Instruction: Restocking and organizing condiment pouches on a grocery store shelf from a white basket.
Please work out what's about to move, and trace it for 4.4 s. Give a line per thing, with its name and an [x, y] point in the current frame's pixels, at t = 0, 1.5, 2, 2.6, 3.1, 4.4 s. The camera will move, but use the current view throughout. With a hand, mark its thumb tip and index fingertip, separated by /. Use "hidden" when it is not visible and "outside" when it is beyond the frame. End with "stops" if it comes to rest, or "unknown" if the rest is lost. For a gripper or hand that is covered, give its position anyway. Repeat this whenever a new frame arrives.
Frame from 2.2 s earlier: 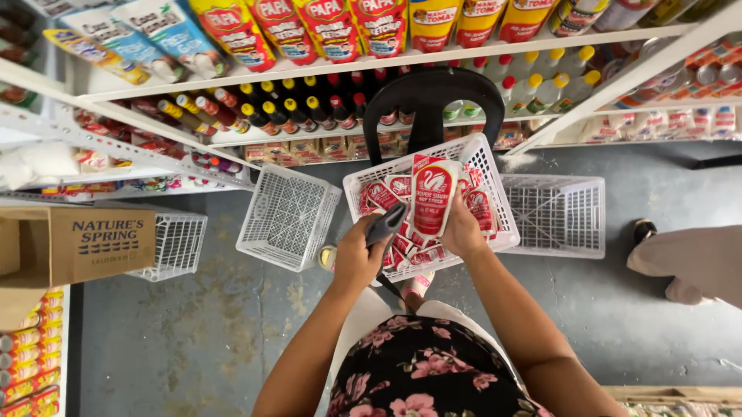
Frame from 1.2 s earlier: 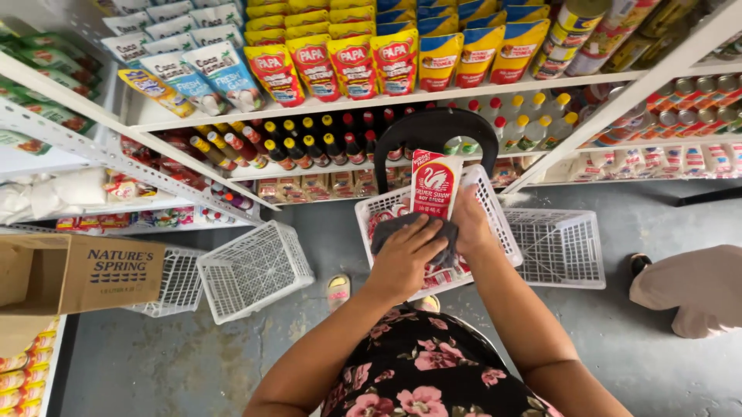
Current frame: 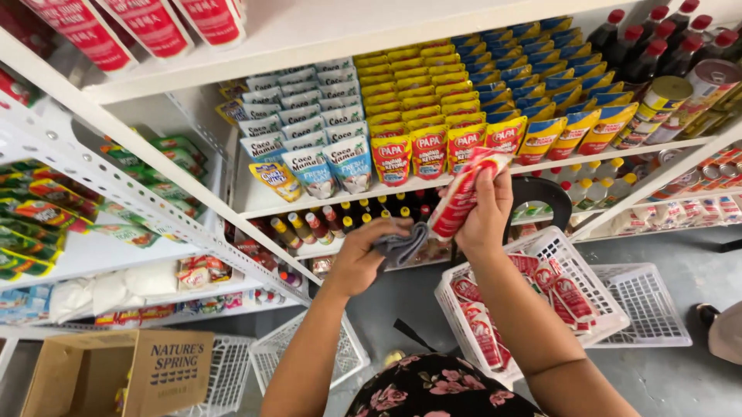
gray cleaning cloth: [402, 244] outside outside outside outside [514, 255]
red and white soy sauce pouch: [466, 192] outside outside outside outside hidden
left hand: [390, 252]/[407, 236] outside [302, 0]/outside [300, 1]/outside outside [499, 258]/[509, 237]
right hand: [487, 171]/[481, 165] outside outside outside outside [492, 311]/[500, 311]

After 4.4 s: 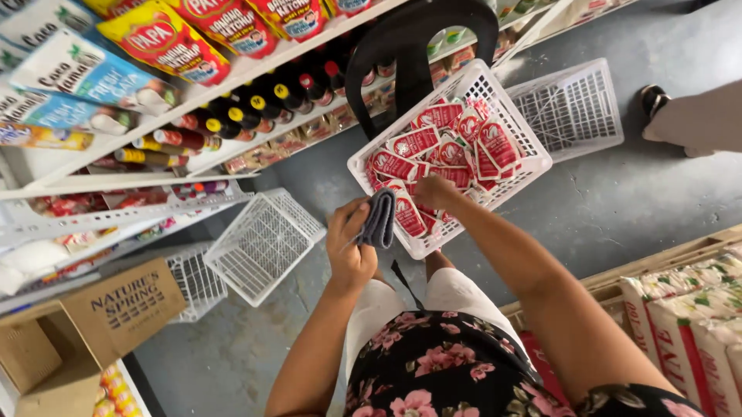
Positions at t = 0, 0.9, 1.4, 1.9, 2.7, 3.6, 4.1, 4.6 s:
gray cleaning cloth: [378, 219] [369, 189] [374, 218] [265, 283] [263, 307] outside outside hidden
red and white soy sauce pouch: [407, 212] [396, 201] [355, 180] [354, 225] [267, 222] [40, 225] outside hidden
left hand: [363, 221]/[364, 203] [355, 207]/[356, 177] [367, 235]/[380, 211] [261, 292]/[252, 280] [238, 321]/[252, 309] outside outside unknown
right hand: [411, 200]/[421, 194] [402, 166]/[384, 160] [406, 134]/[343, 149] [347, 153]/[325, 187] [300, 127]/[270, 167] [77, 236]/[68, 215] outside unknown

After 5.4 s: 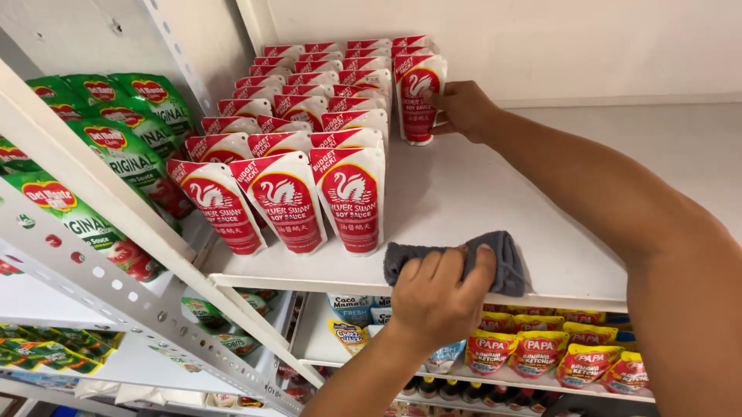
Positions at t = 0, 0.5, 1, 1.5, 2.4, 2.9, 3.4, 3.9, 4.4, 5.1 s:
gray cleaning cloth: [470, 262] [464, 260] [497, 298] outside outside outside outside outside outside outside
red and white soy sauce pouch: [419, 98] [409, 104] [440, 151] stops
left hand: [475, 273]/[483, 246] [470, 271]/[480, 245] [485, 316]/[512, 294] outside outside outside outside outside outside outside
right hand: [423, 91]/[422, 100] [413, 101]/[418, 106] [538, 175]/[552, 162] outside outside outside outside outside outside outside

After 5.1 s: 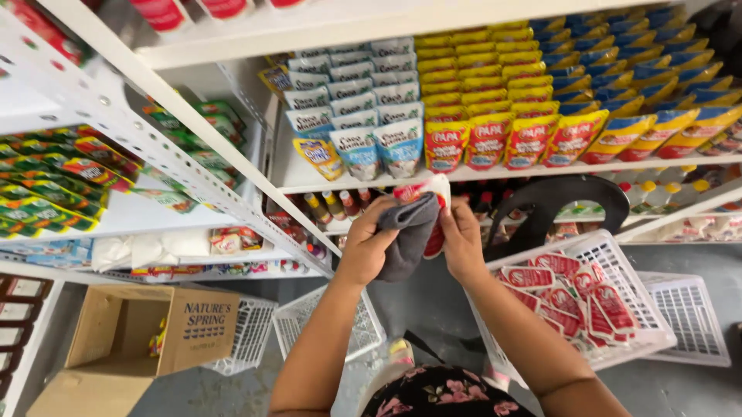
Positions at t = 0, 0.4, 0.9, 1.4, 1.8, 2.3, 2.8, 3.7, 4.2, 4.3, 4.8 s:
gray cleaning cloth: [407, 234] [381, 180] outside outside outside outside [449, 89] [550, 272] [569, 282] [562, 287] [592, 263]
red and white soy sauce pouch: [431, 208] [425, 155] outside outside outside outside stops
red and white soy sauce pouch: hidden hidden hidden hidden hidden hidden hidden [550, 307] [533, 313] [533, 314] [563, 283]
left hand: [399, 232]/[408, 211] [371, 171]/[381, 154] [382, 6]/outside outside outside outside [431, 106]/[454, 75] [559, 278]/[540, 265] [579, 287]/[559, 273] [572, 289]/[552, 277] [575, 266]/[579, 244]
right hand: [448, 209]/[440, 208] [415, 182]/[415, 181] outside outside outside outside [512, 84]/[526, 39] [575, 296]/[575, 290] [535, 301]/[536, 298] [540, 298]/[538, 298] [575, 272]/[567, 274]

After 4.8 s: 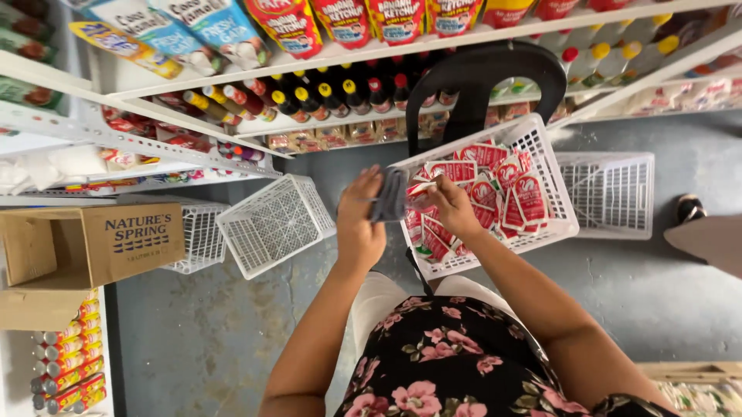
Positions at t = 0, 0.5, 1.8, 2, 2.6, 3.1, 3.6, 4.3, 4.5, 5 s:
gray cleaning cloth: [390, 195] [393, 213] [191, 215] [103, 174] outside outside outside outside outside outside
red and white soy sauce pouch: [419, 199] [404, 167] [203, 126] [156, 122] [5, 13] hidden hidden outside outside outside
left hand: [375, 198]/[372, 174] [390, 222]/[403, 194] [184, 224]/[188, 207] [102, 171]/[93, 142] outside unknown
right hand: [429, 188]/[423, 190] [435, 153]/[421, 146] [214, 73]/[203, 75] [158, 79]/[154, 86] [21, 42]/[51, 33] unknown

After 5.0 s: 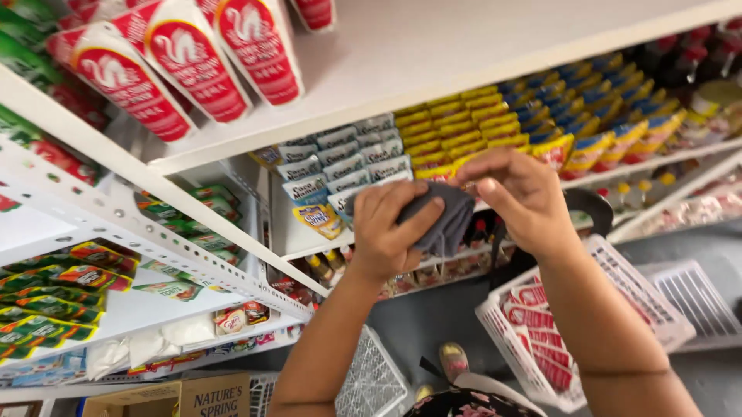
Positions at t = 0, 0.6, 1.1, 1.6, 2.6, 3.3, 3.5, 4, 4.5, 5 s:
gray cleaning cloth: [435, 218] [521, 313] [563, 320] [550, 340] [597, 284] [601, 318] [586, 328] [540, 271] [470, 321] [400, 279]
red and white soy sauce pouch: hidden hidden [592, 329] [591, 326] [614, 300] [610, 273] [583, 274] [543, 279] [488, 257] [424, 244]
left hand: [429, 236]/[439, 204] [517, 310]/[511, 291] [567, 312]/[552, 304] [553, 332]/[537, 326] [590, 302]/[587, 271] [617, 339]/[636, 308] [603, 353]/[622, 323] [529, 290]/[534, 255] [455, 333]/[471, 307] [394, 271]/[400, 252]
right hand: [479, 184]/[470, 169] [577, 286]/[576, 282] [579, 337]/[583, 333] [565, 336]/[564, 329] [653, 290]/[589, 286] [680, 266]/[565, 262] [616, 266]/[546, 259] [519, 248]/[495, 249] [489, 237]/[475, 244] [440, 227]/[431, 229]

